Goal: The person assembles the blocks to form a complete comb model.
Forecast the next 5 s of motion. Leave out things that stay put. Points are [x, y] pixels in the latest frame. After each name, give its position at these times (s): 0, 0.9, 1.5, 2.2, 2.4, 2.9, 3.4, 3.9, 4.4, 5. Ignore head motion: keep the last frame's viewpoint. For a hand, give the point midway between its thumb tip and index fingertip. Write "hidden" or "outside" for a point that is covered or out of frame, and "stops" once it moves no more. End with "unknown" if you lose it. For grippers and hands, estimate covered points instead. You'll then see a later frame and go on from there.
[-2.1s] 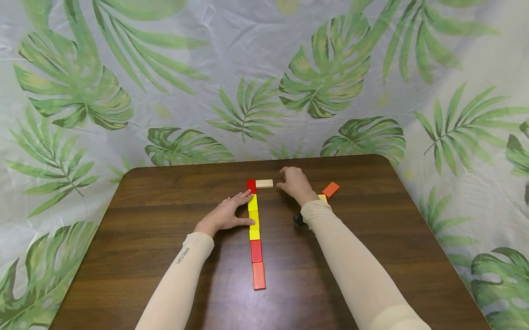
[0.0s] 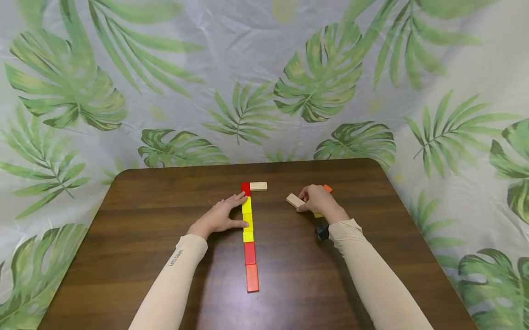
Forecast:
beige wooden block: [296, 202] [283, 198] [267, 200] [262, 199] stops
right hand: [303, 204] [292, 199] [277, 200] [272, 199] [271, 198] [271, 198] [270, 197] [271, 197] [274, 197] [285, 197]

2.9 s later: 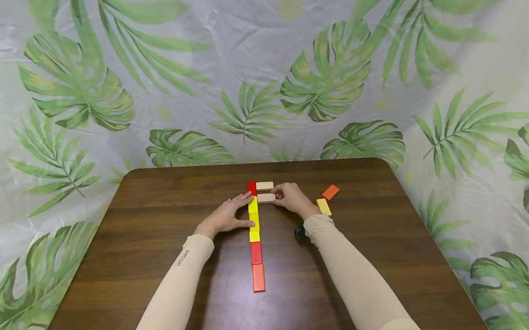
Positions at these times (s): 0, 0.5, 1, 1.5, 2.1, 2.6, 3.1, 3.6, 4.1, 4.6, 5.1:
left hand: [260, 210] [260, 210] [261, 210] [262, 211] [262, 221] [263, 224] stops
right hand: [277, 197] [277, 197] [277, 197] [280, 196] [291, 197] [317, 197] [332, 207] [330, 214] stops

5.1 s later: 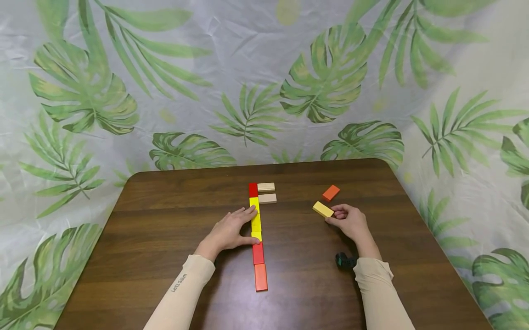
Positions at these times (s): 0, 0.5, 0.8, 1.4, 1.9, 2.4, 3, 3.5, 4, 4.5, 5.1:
pale yellow block: [323, 210] [323, 210] [318, 207] [299, 206] [281, 211] [274, 212] [270, 213] stops
right hand: [333, 214] [334, 213] [329, 209] [310, 207] [293, 210] [286, 211] stops

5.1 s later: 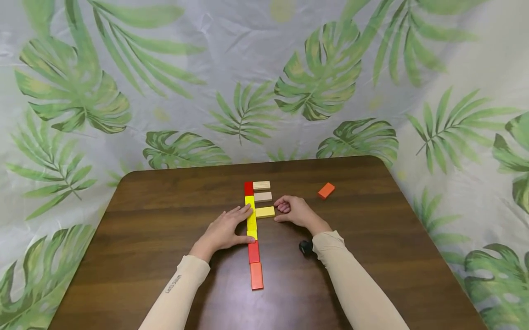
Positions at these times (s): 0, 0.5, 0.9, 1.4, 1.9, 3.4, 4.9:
orange block: [326, 190] [326, 190] [326, 190] [326, 191] [326, 191] [323, 195] [293, 213]
right hand: [280, 212] [314, 191] [335, 184] [334, 187] [332, 188] [332, 196] [304, 214]

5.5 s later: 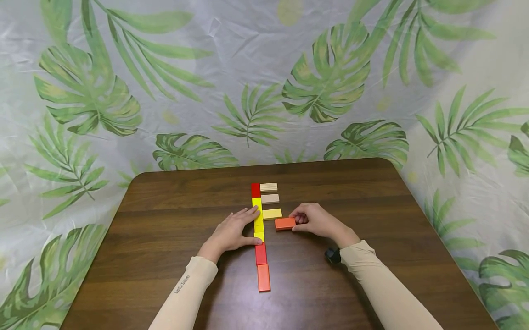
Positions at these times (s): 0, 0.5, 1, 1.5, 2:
orange block: [285, 224] [280, 226] [276, 228] [274, 229] hidden
right hand: [296, 224] [291, 227] [287, 228] [285, 228] unknown

